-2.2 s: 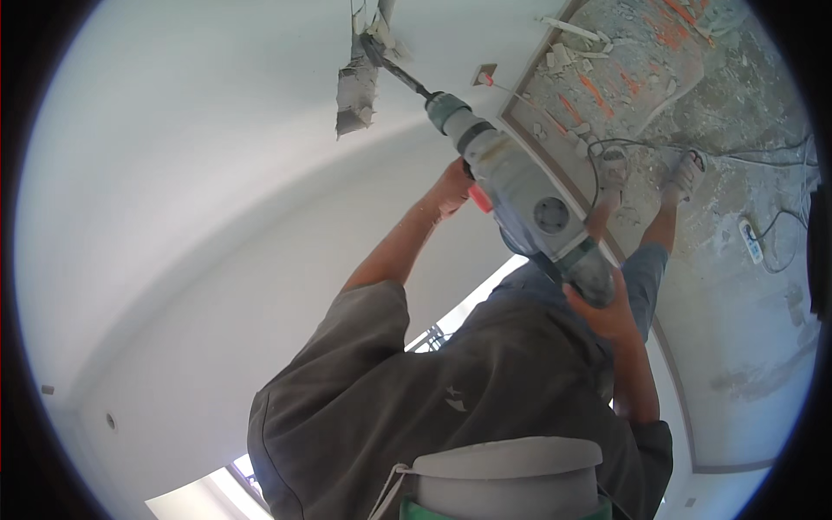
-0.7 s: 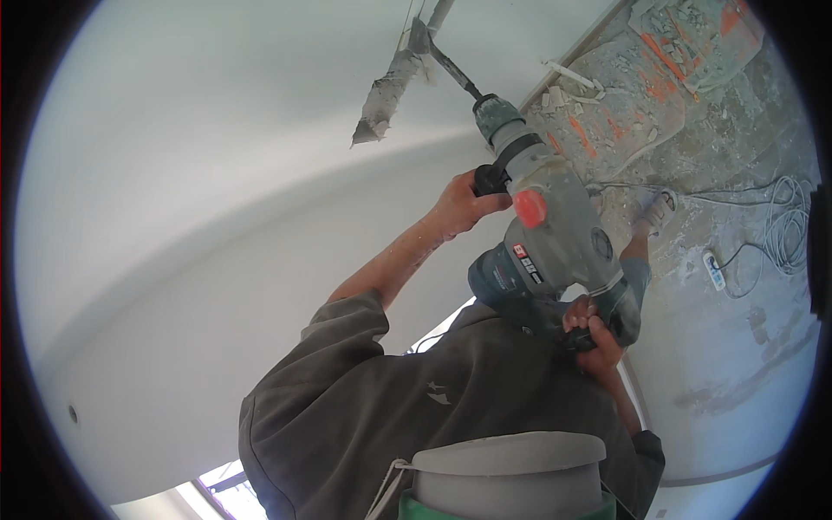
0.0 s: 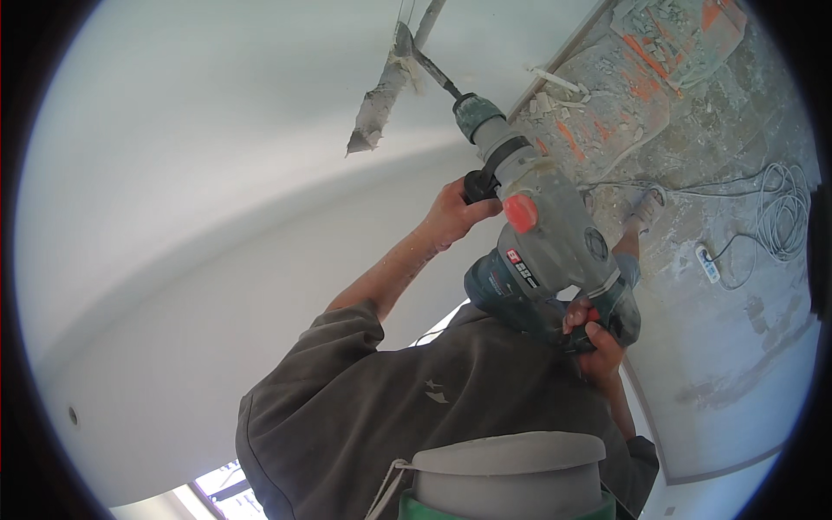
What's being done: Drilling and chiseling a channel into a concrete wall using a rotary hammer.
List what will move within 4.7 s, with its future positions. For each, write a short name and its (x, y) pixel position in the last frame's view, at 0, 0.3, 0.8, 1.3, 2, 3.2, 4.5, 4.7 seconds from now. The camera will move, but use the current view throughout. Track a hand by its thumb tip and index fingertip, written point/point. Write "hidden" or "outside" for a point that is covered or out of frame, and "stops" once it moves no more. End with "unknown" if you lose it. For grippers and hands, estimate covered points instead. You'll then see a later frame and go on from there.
grey and green rotary hammer: (546, 237) (545, 237) (542, 229) (546, 218) (556, 221) (597, 225) stops
flat steel chisel bit: (429, 65) (433, 62) (431, 56) (431, 58) (447, 38) (451, 46) stops
left hand: (499, 207)/(496, 196) (498, 206)/(494, 196) (496, 197)/(496, 188) (499, 189)/(499, 179) (509, 181)/(504, 174) (538, 179)/(530, 161) (545, 196)/(536, 180) (550, 192)/(541, 180)
right hand: (592, 329)/(584, 302) (587, 332)/(581, 306) (587, 321)/(585, 309) (593, 314)/(588, 294) (594, 326)/(591, 306) (638, 329)/(628, 295) (641, 330)/(641, 294) (629, 309)/(632, 277)

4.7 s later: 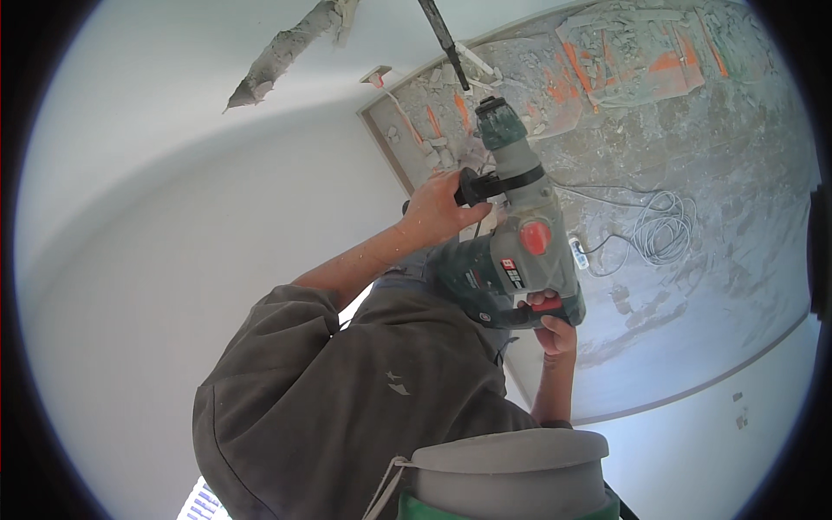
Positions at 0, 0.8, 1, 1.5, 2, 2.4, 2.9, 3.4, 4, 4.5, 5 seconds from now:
grey and green rotary hammer: (530, 244) (506, 233) (512, 239) (521, 228) (525, 227) (523, 209) (517, 214) (517, 204) (538, 205) (552, 202) (563, 199)
flat steel chisel bit: (438, 26) (438, 26) (438, 26) (438, 26) outside outside outside outside outside outside outside
left hand: (487, 209)/(473, 188) (469, 195)/(453, 174) (471, 195)/(455, 172) (491, 124)/(495, 124) (528, 89)/(512, 104) (527, 86)/(505, 105) (528, 87)/(480, 113) (501, 91)/(469, 108) (478, 170)/(464, 144) (480, 152)/(462, 136) (487, 147)/(467, 135)
right hand: (545, 323)/(547, 293) (518, 300)/(520, 272) (519, 312)/(520, 283) (532, 328)/(540, 297) (531, 319)/(537, 287) (534, 301)/(539, 267) (527, 306)/(531, 271) (529, 306)/(533, 267) (568, 325)/(564, 319) (579, 323)/(577, 309) (594, 321)/(591, 309)

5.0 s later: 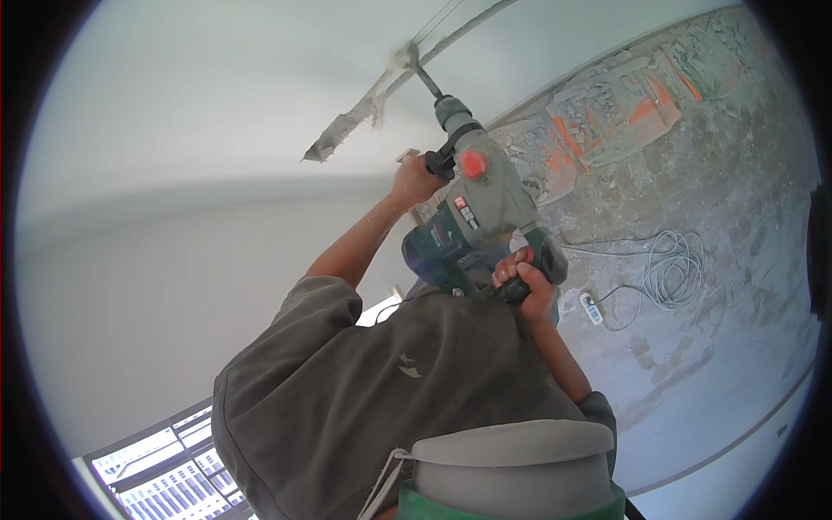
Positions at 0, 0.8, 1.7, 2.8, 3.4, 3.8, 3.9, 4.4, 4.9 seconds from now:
grey and green rotary hammer: (489, 191) (492, 188) (500, 185) (509, 177) (518, 176) (522, 173) (525, 171) (530, 170) (541, 160)
flat steel chisel bit: (425, 75) (439, 55) (449, 46) (456, 42) (471, 29) (476, 25) stops
left hand: (448, 175)/(439, 171) (454, 163)/(446, 158) (459, 156)/(452, 149) (466, 148)/(458, 141) (477, 142)/(469, 134) (478, 138)/(471, 130) (479, 138)/(471, 130) (480, 137)/(473, 128) (468, 116)/(482, 120)
right hand: (522, 268)/(518, 260) (521, 263)/(519, 259) (522, 262)/(519, 254) (535, 257)/(531, 251) (539, 260)/(535, 250) (540, 257)/(536, 248) (543, 254)/(539, 247) (548, 249)/(547, 238) (566, 231)/(561, 215)

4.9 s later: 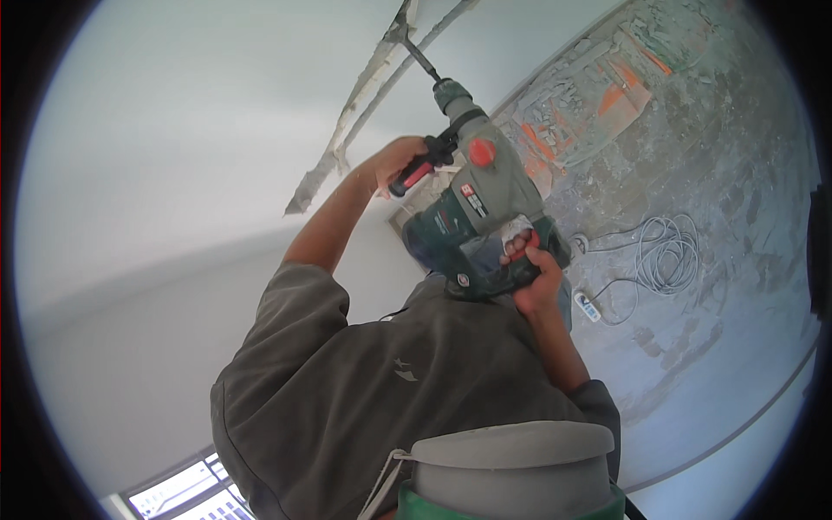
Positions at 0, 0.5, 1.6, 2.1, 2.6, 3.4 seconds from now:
grey and green rotary hammer: (497, 183) (493, 178) (512, 163) (518, 161) (520, 169) (518, 170)
flat steel chisel bit: (416, 52) (410, 58) (424, 33) (428, 24) (428, 26) (432, 20)
left hand: (421, 153)/(437, 153) (452, 80)/(460, 98) (468, 142)/(458, 141) (470, 138)/(460, 134) stops
right hand: (529, 251)/(523, 235) (530, 242)/(526, 227) (548, 243)/(549, 234) (551, 233)/(555, 224) (555, 248)/(552, 226) (552, 253)/(553, 230)

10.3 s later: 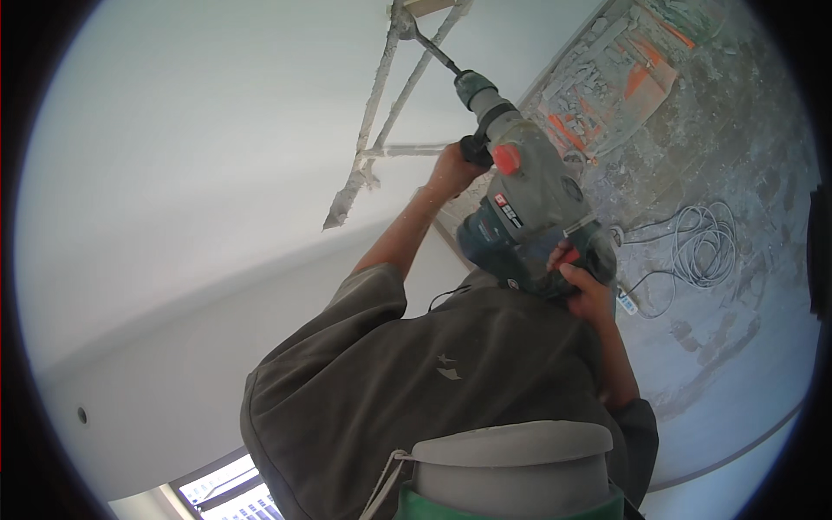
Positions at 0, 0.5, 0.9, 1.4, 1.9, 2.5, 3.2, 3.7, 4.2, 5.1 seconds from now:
grey and green rotary hammer: (532, 190) (527, 182) (526, 180) (527, 185) (522, 189) (520, 193) (507, 203) (509, 199) (491, 210) (490, 211)
flat steel chisel bit: (433, 49) (434, 48) (436, 50) (432, 50) (427, 63) (428, 71) (420, 75) (421, 81) (409, 93) (414, 85)
left hand: (493, 165)/(484, 156) (489, 158)/(479, 153) (489, 154)/(480, 154) (482, 160)/(474, 156) (481, 169)/(475, 162) (471, 179)/(468, 173) (460, 105)/(469, 121) (455, 162)/(461, 156) (459, 189)/(457, 182) (458, 184)/(453, 183)
right hand: (566, 268)/(566, 245) (567, 249)/(565, 242) (560, 252)/(561, 245) (564, 252)/(565, 244) (563, 254)/(560, 243) (553, 252)/(552, 245) (540, 262)/(539, 253) (542, 259)/(542, 251) (527, 267)/(524, 261) (517, 277)/(517, 269)

